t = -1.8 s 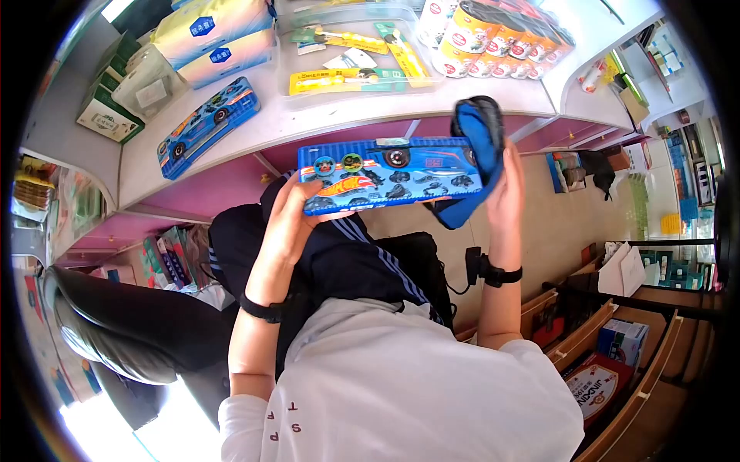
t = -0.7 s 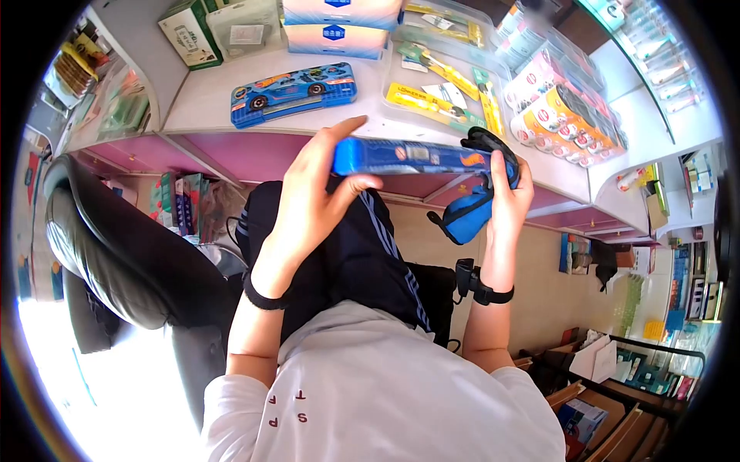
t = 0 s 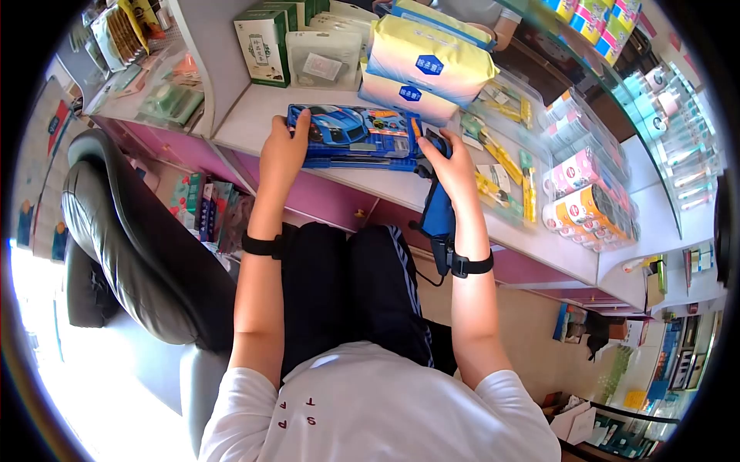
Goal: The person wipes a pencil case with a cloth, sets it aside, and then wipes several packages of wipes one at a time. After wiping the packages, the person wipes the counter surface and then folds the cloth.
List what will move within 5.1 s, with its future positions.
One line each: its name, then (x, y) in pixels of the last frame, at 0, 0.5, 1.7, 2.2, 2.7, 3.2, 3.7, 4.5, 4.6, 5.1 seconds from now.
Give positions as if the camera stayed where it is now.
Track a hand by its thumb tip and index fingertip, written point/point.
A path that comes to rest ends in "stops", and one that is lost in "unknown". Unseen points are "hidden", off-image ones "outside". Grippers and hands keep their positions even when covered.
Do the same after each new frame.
blue toy-car pencil case: (354, 131) (351, 130) (199, 134) (195, 122) (204, 141) (208, 155) (232, 170) (225, 162) (223, 160) (217, 160)
blue toy-car pencil case: (360, 162) (351, 160) (228, 152) (220, 140) (228, 158) (235, 169) (254, 181) (246, 173) (245, 169) (240, 170)
blue cloth with black trim: (438, 194) (433, 192) (263, 130) (252, 120) (281, 134) (324, 145) (362, 161) (435, 224) (453, 238) (483, 260)
left hand: (308, 108)/(288, 126) (289, 128)/(294, 142) (173, 202)/(183, 182) (172, 196)/(177, 172) (184, 204)/(188, 183) (185, 212)/(193, 191) (208, 198)/(218, 185) (204, 183)/(213, 173) (202, 181)/(214, 175) (202, 177)/(213, 176)
right hand: (421, 136)/(442, 130) (408, 140)/(416, 138) (251, 154)/(259, 112) (237, 114)/(246, 91) (271, 119)/(281, 102) (317, 126)/(333, 110) (352, 144)/(366, 129) (442, 233)/(436, 214) (459, 247)/(456, 228) (469, 234)/(478, 228)

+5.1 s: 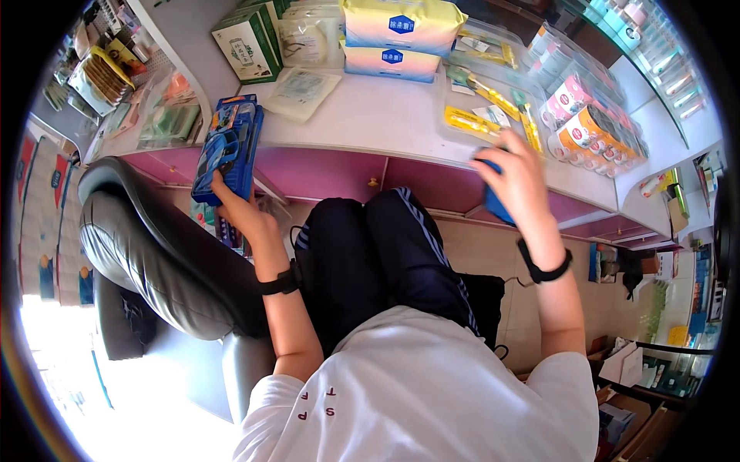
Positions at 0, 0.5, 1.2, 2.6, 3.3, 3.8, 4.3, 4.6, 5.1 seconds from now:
blue toy-car pencil case: (225, 148) (221, 144) (230, 123) (273, 77) (275, 78) (283, 78) stops
blue toy-car pencil case: (249, 155) (244, 151) (250, 136) (273, 98) (275, 98) (301, 96) stops
blue cloth with black trim: (497, 187) (351, 114) (347, 68) (356, 129) (352, 135) (373, 104) (427, 139) (481, 168) (521, 190)
small translucent white packet: (302, 95) (299, 85) (297, 52) (308, 44) stops
yellow and blue wipes package: (401, 23) (401, 23) (401, 23) (401, 23) (401, 23) (401, 23) (397, 22) (392, 22) (444, 23)
left hand: (214, 169)/(224, 170) (210, 170)/(214, 170) (201, 156)/(207, 154) (241, 97)/(228, 111) (247, 89)/(235, 88) (334, 86)/(333, 68) (352, 15)/outside (336, 8)/outside outside
right hand: (477, 165)/(485, 157) (298, 113)/(296, 108) (322, 24)/(320, 24) (312, 93)/(320, 67) (314, 93)/(321, 71) (356, 121)/(360, 92) (441, 164)/(427, 147) (495, 183)/(482, 171) (536, 190)/(526, 177)

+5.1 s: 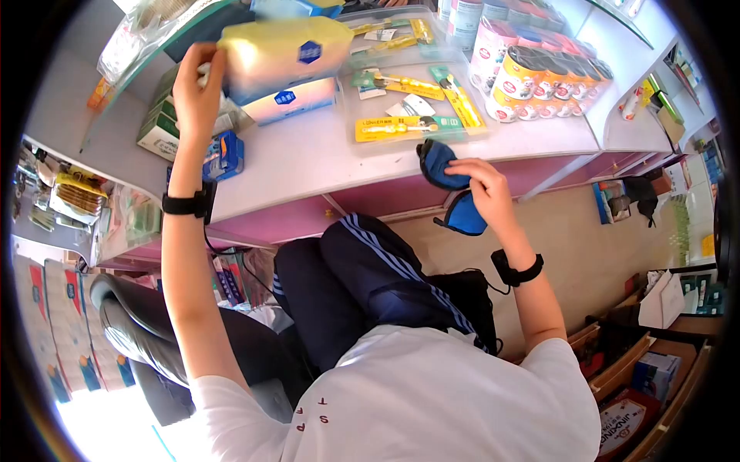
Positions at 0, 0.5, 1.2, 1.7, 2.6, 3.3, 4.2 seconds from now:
blue cloth with black trim: (453, 182) (537, 208) (464, 136) (453, 141) (493, 142) (425, 137) (451, 136)
yellow and blue wipes package: (287, 55) (435, 116) (458, 167) (443, 163) (443, 160) (458, 157) (445, 159)
left hand: (222, 51)/(219, 50) (421, 39)/(412, 30) (405, 155)/(407, 156) (378, 164)/(376, 163) (428, 183)/(407, 116) (419, 176)/(400, 116) (415, 177)/(386, 111)
right hand: (472, 175)/(453, 167) (562, 194)/(553, 173) (481, 178)/(471, 147) (469, 164)/(456, 144) (508, 155)/(499, 134) (423, 163)/(408, 142) (454, 139)/(441, 124)

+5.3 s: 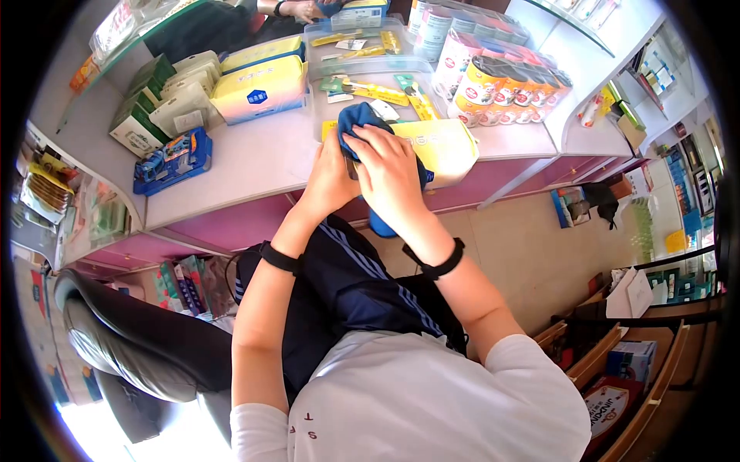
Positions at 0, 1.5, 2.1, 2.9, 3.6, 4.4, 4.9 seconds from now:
blue cloth with black trim: (370, 139) (501, 102) (415, 147) (387, 130) (441, 156) (438, 141) (388, 140)
yellow and blue wipes package: (421, 155) (410, 159) (407, 163) (411, 158) (407, 160) (406, 159) (412, 156)
right hand: (363, 158)/(351, 136) (530, 96)/(538, 65) (423, 204)/(414, 150) (369, 150)/(374, 131) (431, 177)/(459, 128) (439, 157)/(450, 116) (379, 159)/(388, 118)

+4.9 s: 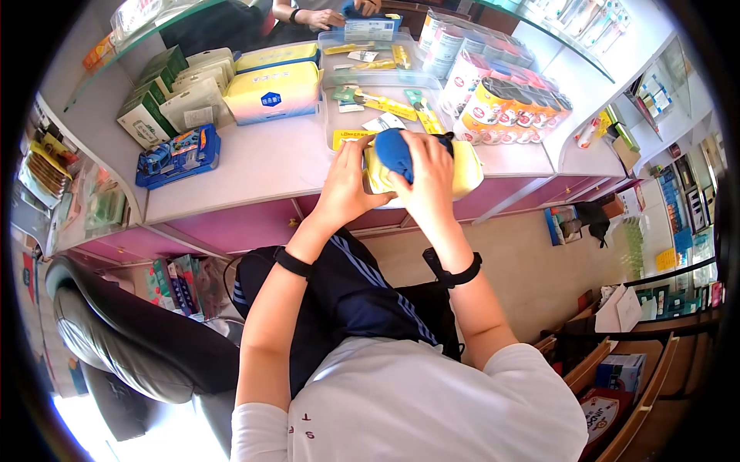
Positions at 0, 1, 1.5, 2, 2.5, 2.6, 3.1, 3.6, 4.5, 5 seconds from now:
blue cloth with black trim: (402, 152) (475, 176) (467, 182) (419, 176) (449, 157) (456, 158) (454, 157) (402, 184) (496, 172) (450, 180)
yellow and blue wipes package: (423, 170) (426, 177) (418, 185) (422, 182) (411, 189) (413, 189) (417, 189) stops
left hand: (387, 190)/(371, 136) (392, 210)/(413, 195) (357, 187)/(357, 201) (369, 181)/(373, 194) (361, 187)/(362, 201) (362, 186)/(364, 200) (400, 197)/(381, 198) (392, 203)/(373, 200) stops
right hand: (392, 171)/(405, 132) (466, 180)/(489, 156) (455, 184)/(482, 162) (409, 189)/(433, 150) (441, 167)/(462, 137) (446, 167)/(467, 137) (447, 164)/(469, 135) (397, 201)/(412, 160) (489, 170)/(510, 157) (442, 193)/(459, 158)

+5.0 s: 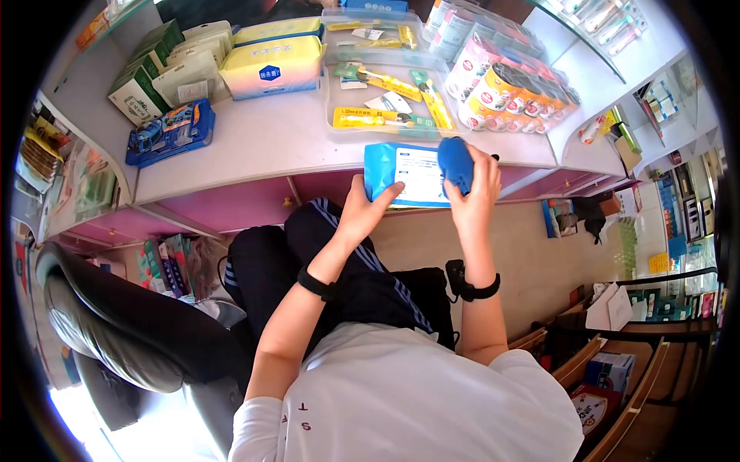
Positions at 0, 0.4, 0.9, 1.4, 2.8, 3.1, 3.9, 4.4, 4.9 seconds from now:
blue cloth with black trim: (457, 165) (454, 173) (466, 176) (500, 175) (502, 218) (476, 175) (470, 186) (484, 190) (501, 201)
yellow and blue wipes package: (423, 176) (422, 174) (424, 174) (427, 174) (424, 176) (421, 179) (428, 201) (432, 213) (434, 203)
left hand: (398, 181)/(376, 179) (396, 179)/(375, 179) (396, 175)/(379, 177) (394, 174)/(376, 176) (392, 168)/(372, 170) (399, 181)/(370, 175) (414, 231)/(402, 183) (414, 246)/(404, 194) (411, 236)/(391, 184)
right hand: (447, 178)/(468, 142) (445, 186)/(467, 154) (454, 188)/(478, 159) (502, 170)/(502, 162) (504, 221)/(517, 197) (467, 180)/(484, 161) (460, 196)/(474, 163) (476, 196)/(486, 171) (496, 196)/(509, 184)

